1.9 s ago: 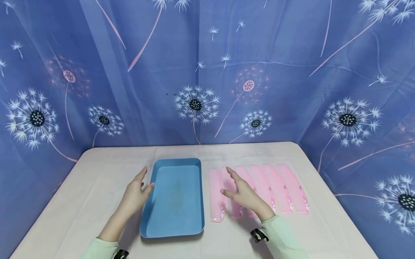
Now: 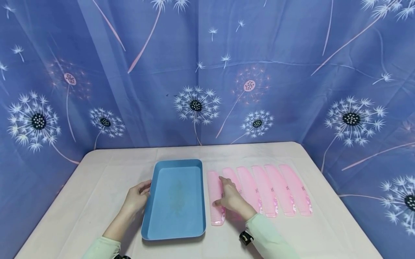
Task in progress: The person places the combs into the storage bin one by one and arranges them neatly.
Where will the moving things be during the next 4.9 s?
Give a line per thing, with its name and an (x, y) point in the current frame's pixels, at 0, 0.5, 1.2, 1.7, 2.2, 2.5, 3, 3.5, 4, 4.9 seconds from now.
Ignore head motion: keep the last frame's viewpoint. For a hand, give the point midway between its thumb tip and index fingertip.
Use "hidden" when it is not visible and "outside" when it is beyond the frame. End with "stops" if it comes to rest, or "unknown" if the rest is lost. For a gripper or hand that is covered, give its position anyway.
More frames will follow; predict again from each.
pink plastic comb: (216, 198) (215, 198) (214, 197) (216, 195) (219, 190) (216, 186) (206, 182) (195, 179) (184, 179) (166, 185)
right hand: (219, 191) (217, 192) (221, 189) (225, 187) (228, 181) (226, 177) (215, 172) (204, 169) (191, 170) (174, 176)

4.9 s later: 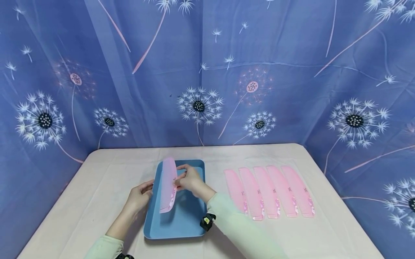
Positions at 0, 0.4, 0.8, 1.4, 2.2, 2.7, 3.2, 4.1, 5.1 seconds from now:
pink plastic comb: (169, 185) (167, 187) (166, 187) (165, 189) (165, 193) (163, 196) stops
right hand: (177, 176) (175, 177) (174, 179) (173, 181) (173, 186) (173, 190) (173, 190) (178, 181) (212, 170)

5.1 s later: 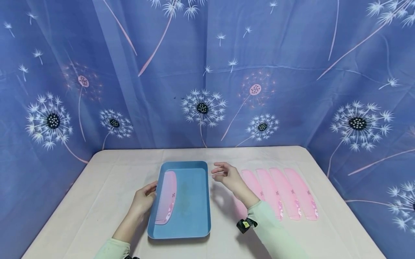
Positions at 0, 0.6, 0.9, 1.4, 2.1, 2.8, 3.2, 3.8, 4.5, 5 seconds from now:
pink plastic comb: (239, 199) (239, 199) (239, 199) (239, 199) (238, 198) (237, 197) (237, 197) (236, 197) (233, 195) (229, 192)
right hand: (216, 171) (236, 172) (242, 177) (245, 185) (243, 188) (241, 188) (240, 188) (240, 187) (241, 184) (237, 181)

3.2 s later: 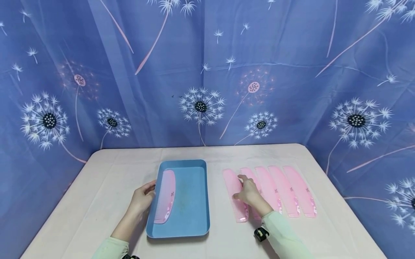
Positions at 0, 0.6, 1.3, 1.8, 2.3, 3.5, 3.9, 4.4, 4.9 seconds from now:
pink plastic comb: (235, 196) (235, 195) (232, 193) (228, 190) (224, 189) (205, 188) (199, 189) (192, 191) (184, 193)
right hand: (239, 187) (239, 185) (240, 183) (236, 180) (233, 178) (213, 177) (207, 179) (199, 180) (193, 183)

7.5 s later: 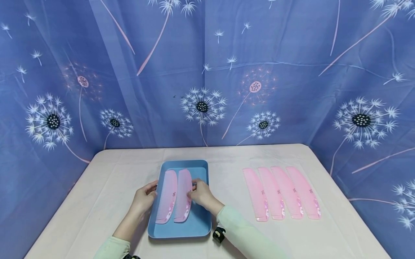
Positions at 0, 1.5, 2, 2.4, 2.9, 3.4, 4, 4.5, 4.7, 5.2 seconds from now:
right hand: (192, 188) (201, 178) (215, 173) (228, 172) (240, 173) (250, 174) (259, 178) (262, 183) (261, 184) (259, 186)

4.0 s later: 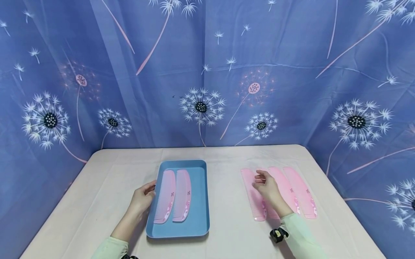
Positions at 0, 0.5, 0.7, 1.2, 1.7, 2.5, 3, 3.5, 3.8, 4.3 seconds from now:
pink plastic comb: (254, 195) (254, 195) (254, 195) (253, 195) (253, 195) (252, 195) (252, 195) (249, 193) (246, 191) (242, 189)

